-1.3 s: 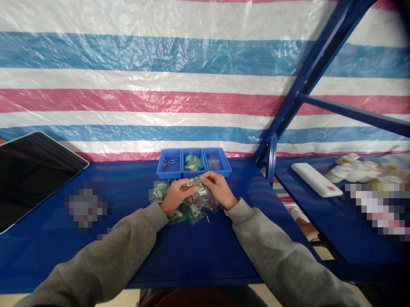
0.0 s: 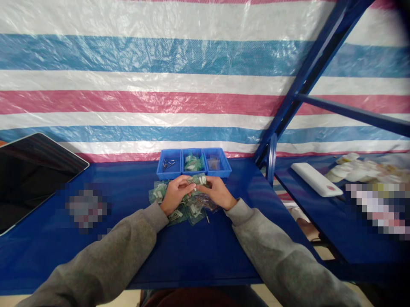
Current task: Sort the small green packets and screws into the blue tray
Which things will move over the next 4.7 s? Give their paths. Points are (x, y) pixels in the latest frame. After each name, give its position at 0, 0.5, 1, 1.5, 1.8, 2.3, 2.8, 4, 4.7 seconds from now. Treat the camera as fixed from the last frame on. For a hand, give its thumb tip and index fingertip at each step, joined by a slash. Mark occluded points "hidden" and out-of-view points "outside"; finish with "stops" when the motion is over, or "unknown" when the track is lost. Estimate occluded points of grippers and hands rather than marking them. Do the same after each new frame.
left hand: (196, 185)/(194, 183) (198, 189)/(197, 190) (199, 194)/(200, 189) (197, 187)/(194, 191) (195, 186)/(193, 189) (196, 186)/(195, 187) (188, 179)/(187, 173) (187, 180)/(188, 180) (187, 181)/(188, 181)
right hand: (197, 186)/(194, 185) (197, 186)/(194, 189) (198, 187)/(201, 192) (199, 186)/(203, 189) (199, 185)/(202, 188) (199, 185)/(205, 192) (201, 176)/(203, 182) (200, 191)/(204, 182) (201, 189)/(204, 188)

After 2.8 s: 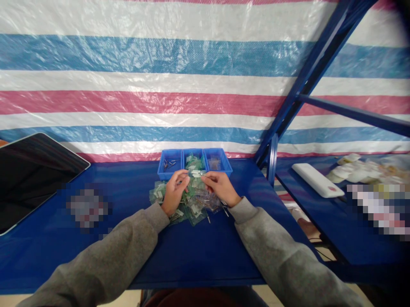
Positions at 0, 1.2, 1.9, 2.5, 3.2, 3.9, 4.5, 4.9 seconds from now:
small clear plastic packet: hidden hidden hidden (200, 192) (195, 184) stops
left hand: (189, 180)/(188, 174) (188, 180)/(188, 180) (188, 181)/(189, 182) (189, 182)/(189, 182) (192, 184)/(194, 186) stops
right hand: (202, 177)/(204, 183) (201, 191)/(204, 182) (201, 190)/(204, 189) (200, 189)/(200, 189) (198, 183)/(198, 183) stops

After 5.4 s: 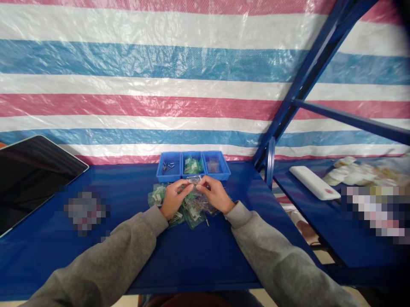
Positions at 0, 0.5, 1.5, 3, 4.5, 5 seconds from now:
right hand: (197, 186)/(200, 189) (197, 185)/(198, 188) (197, 184)/(197, 187) (197, 185)/(197, 186) (202, 179)/(201, 181) (197, 186)/(198, 188)

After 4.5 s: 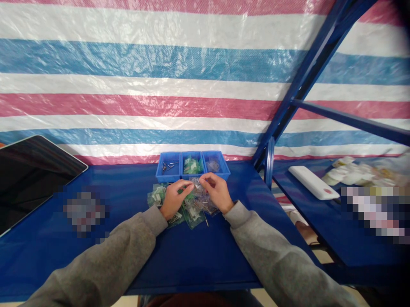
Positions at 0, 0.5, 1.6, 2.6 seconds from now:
right hand: (201, 180)/(200, 181) (196, 186)/(197, 188) stops

